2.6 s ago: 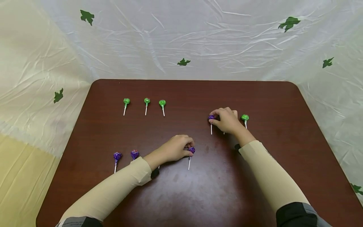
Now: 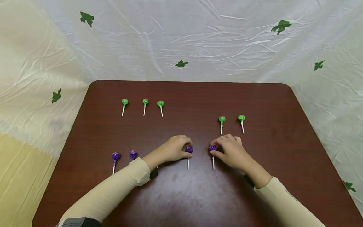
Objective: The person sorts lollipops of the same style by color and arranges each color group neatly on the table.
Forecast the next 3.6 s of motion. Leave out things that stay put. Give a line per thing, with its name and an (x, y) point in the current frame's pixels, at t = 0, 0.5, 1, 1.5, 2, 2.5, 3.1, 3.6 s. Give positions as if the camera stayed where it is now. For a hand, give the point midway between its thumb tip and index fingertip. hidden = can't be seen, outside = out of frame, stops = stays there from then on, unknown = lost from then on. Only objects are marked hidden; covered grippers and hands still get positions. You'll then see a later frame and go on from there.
left hand: (198, 150) (198, 150) (198, 150) (198, 150) (198, 150) (199, 149) (208, 131) (216, 119)
right hand: (216, 148) (215, 149) (215, 150) (215, 150) (217, 148) (227, 146) (252, 134) (254, 123)

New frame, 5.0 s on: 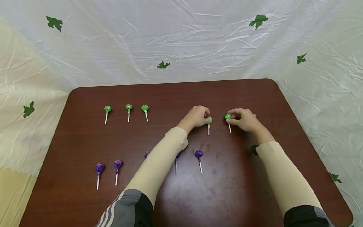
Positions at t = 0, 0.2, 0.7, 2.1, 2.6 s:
green lollipop: (209, 123) (209, 123) (210, 122) (204, 118) (189, 110)
left hand: (216, 118) (216, 119) (217, 119) (211, 115) (195, 107)

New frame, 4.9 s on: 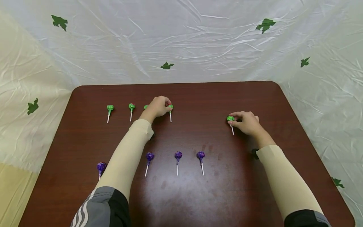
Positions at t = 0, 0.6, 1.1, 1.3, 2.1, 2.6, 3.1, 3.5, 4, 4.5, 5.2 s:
green lollipop: (231, 122) (231, 122) (231, 122) (230, 120) (216, 110) (204, 108) (195, 108) (194, 109) stops
right hand: (234, 119) (234, 118) (233, 118) (233, 117) (219, 106) (207, 105) (199, 106) (197, 106) stops

